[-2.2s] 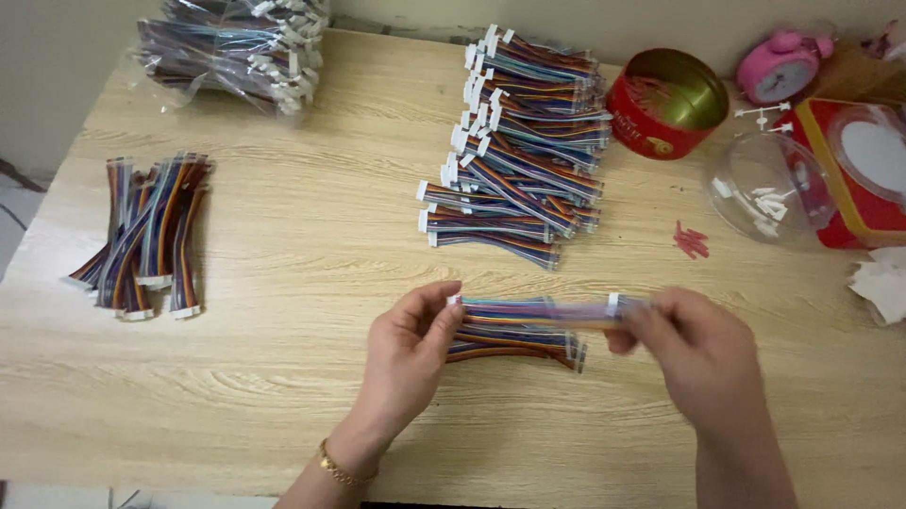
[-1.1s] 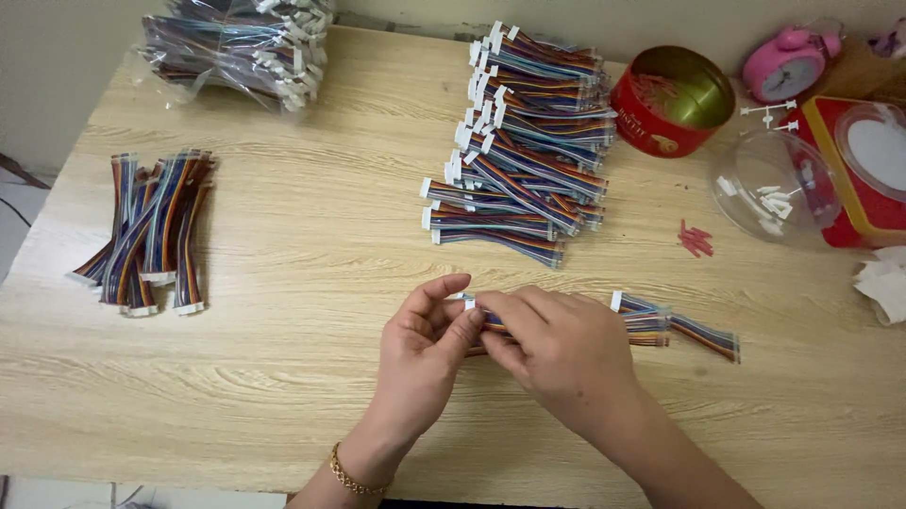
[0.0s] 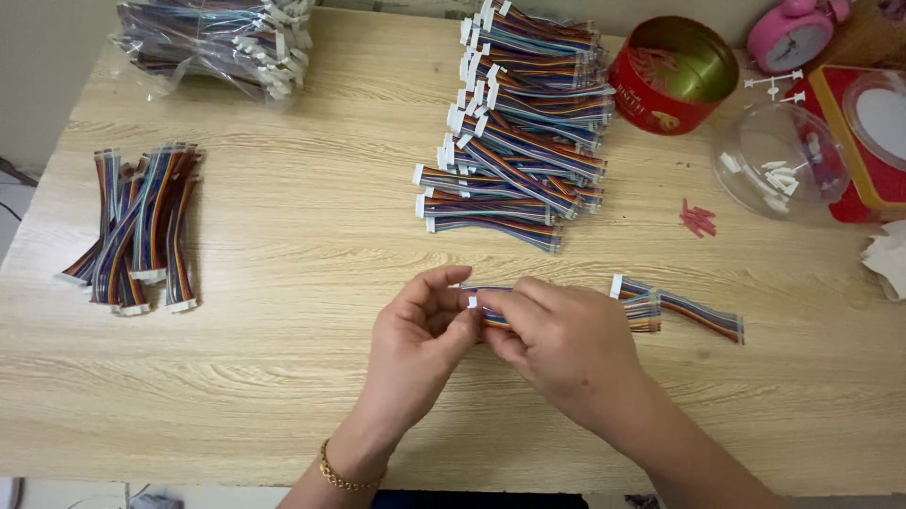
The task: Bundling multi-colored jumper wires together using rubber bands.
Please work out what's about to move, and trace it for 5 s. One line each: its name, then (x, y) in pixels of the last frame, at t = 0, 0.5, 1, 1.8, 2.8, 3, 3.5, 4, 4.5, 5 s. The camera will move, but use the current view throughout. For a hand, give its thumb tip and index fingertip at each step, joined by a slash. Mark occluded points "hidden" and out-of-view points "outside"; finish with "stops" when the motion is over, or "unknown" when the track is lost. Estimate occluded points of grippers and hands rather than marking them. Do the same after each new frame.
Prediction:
rainbow ribbon cable with white connector: (566, 310) (567, 312) (561, 312) (560, 314) (495, 255) (513, 264) (546, 277) (538, 282) (494, 305) (494, 305)
rainbow ribbon cable with white connector: (679, 304) (679, 304) (679, 304) (679, 304) (682, 304) (666, 305) (581, 316) (576, 319) (672, 313) (685, 313)
left hand: (472, 312)/(471, 275) (479, 314)/(459, 267) (477, 308)/(459, 274) (481, 304)/(465, 274) (412, 275)/(415, 257) (425, 281)/(427, 259) (465, 300)/(474, 283) (464, 305)/(475, 288) (447, 157)/(457, 146) (457, 150)/(458, 140)
right hand: (489, 336)/(485, 299) (494, 342)/(482, 301) (491, 337)/(480, 296) (495, 338)/(484, 293) (629, 301)/(639, 285) (633, 307)/(622, 304) (490, 314)/(524, 318) (495, 313)/(515, 319) (664, 289)/(660, 283) (698, 242)/(705, 237)

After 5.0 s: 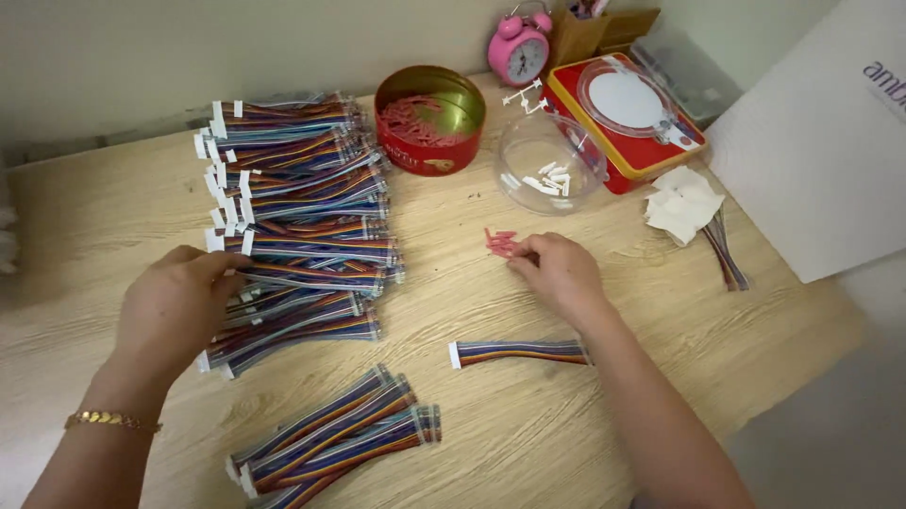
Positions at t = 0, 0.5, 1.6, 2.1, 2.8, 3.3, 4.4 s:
rainbow ribbon cable with white connector: (309, 280) (307, 274) (292, 360) (313, 411) (330, 394) (338, 399) (344, 456)
small red plastic clip: hidden (499, 255) (333, 461) hidden hidden (287, 488) (259, 503)
left hand: (240, 278)/(241, 266) (232, 272)/(239, 264) (211, 432)/(229, 399) (228, 489)/(243, 462) (250, 459)/(267, 432) (253, 455)/(272, 435) (273, 489)/(255, 444)
right hand: (510, 265)/(516, 256) (499, 268)/(510, 270) (353, 462)/(356, 465) (404, 339)/(395, 332) (425, 400)/(422, 390) (306, 508)/(280, 470) outside/(256, 483)

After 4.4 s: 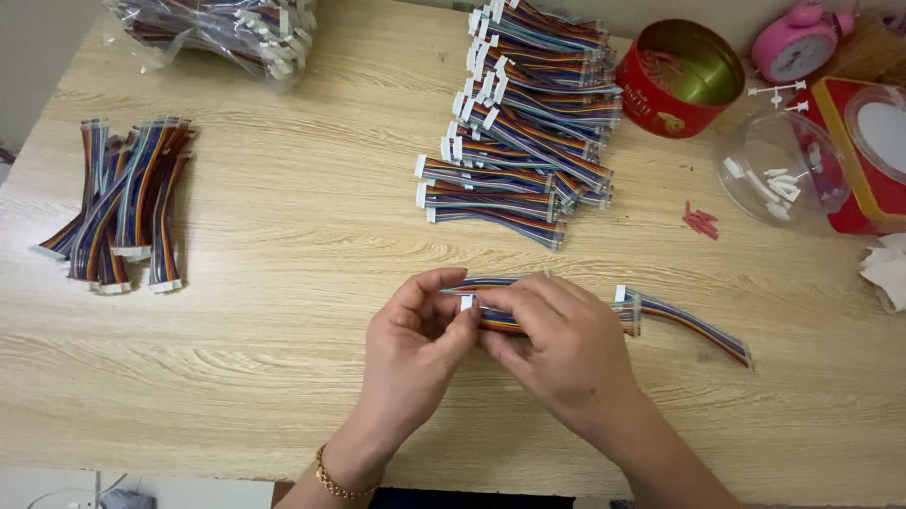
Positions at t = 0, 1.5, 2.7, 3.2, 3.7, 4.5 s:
rainbow ribbon cable with white connector: (552, 312) (551, 324) (557, 320) (555, 326) (547, 323) (490, 279)
left hand: (471, 312)/(465, 275) (473, 316)/(455, 287) (478, 322)/(472, 280) (476, 321)/(465, 283) (477, 322)/(463, 284) (418, 291)/(421, 270)
right hand: (485, 342)/(487, 293) (487, 347)/(481, 308) (490, 342)/(489, 305) (489, 347)/(480, 309) (486, 336)/(483, 303) (603, 286)/(608, 255)

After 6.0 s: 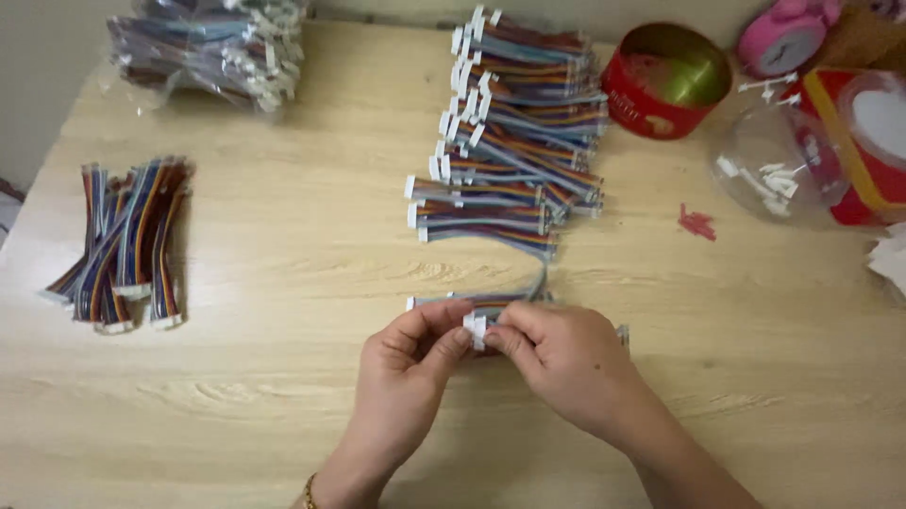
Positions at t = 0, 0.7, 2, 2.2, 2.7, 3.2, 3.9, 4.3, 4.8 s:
rainbow ribbon cable with white connector: (555, 336) (628, 359) stops
rainbow ribbon cable with white connector: (527, 297) (477, 339) hidden hidden hidden hidden hidden hidden hidden
rainbow ribbon cable with white connector: (537, 165) (521, 165) (469, 264) (488, 283) (524, 308) (529, 323) (537, 327) (540, 330) (531, 327)
left hand: (462, 331)/(470, 309) (465, 140)/(456, 136) (413, 297)/(424, 273) (427, 302)/(443, 289) (444, 312)/(448, 287) (448, 321)/(447, 293) (440, 315)/(450, 296) (452, 331)/(450, 296) (457, 324)/(443, 297)
right hand: (491, 335)/(506, 342) (696, 265)/(702, 258) (616, 270)/(604, 269) (551, 316)/(536, 320) (459, 345)/(456, 274) (459, 346)/(462, 284) (462, 347)/(464, 312) (468, 357)/(458, 316) (468, 358)/(453, 317)

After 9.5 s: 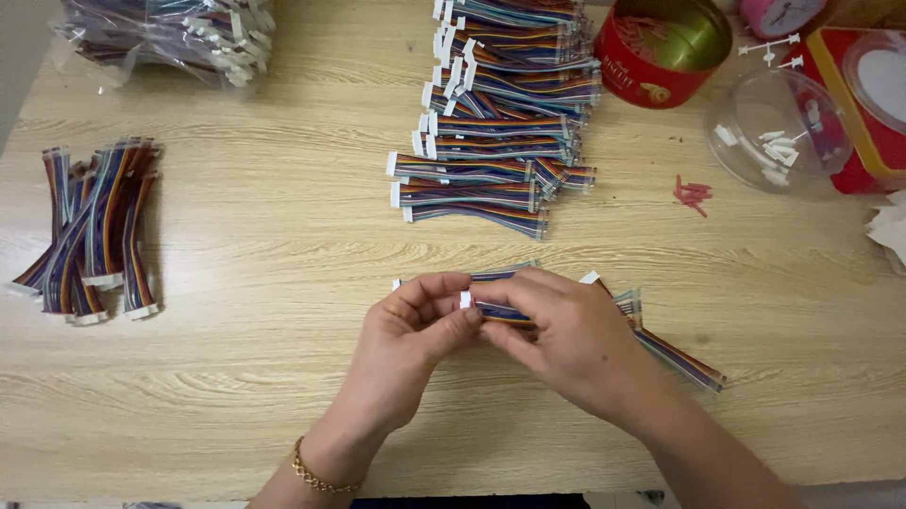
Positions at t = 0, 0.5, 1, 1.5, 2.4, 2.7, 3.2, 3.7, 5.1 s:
rainbow ribbon cable with white connector: (650, 339) (650, 339) (650, 339) (650, 339) (650, 339) (650, 339) (624, 318) (553, 314) (595, 347)
rainbow ribbon cable with white connector: (551, 307) (555, 311) (556, 314) (562, 313) (570, 316) (530, 261) (510, 267) (510, 279) (533, 278)
small red plastic clip: hidden (473, 311) hidden hidden hidden (450, 292) (446, 292) hidden hidden
left hand: (466, 309)/(466, 282) (471, 322)/(473, 289) (471, 325)/(475, 288) (472, 321)/(482, 291) (474, 319)/(488, 296) (440, 295)/(453, 275) (434, 296)/(444, 273) (444, 301)/(456, 280) (464, 320)/(477, 305)
right hand: (483, 336)/(476, 295) (483, 336)/(472, 295) (483, 330)/(477, 300) (486, 332)/(480, 300) (493, 332)/(491, 296) (602, 298)/(612, 272) (616, 316)/(624, 314) (539, 300)/(520, 265) (482, 324)/(506, 324)

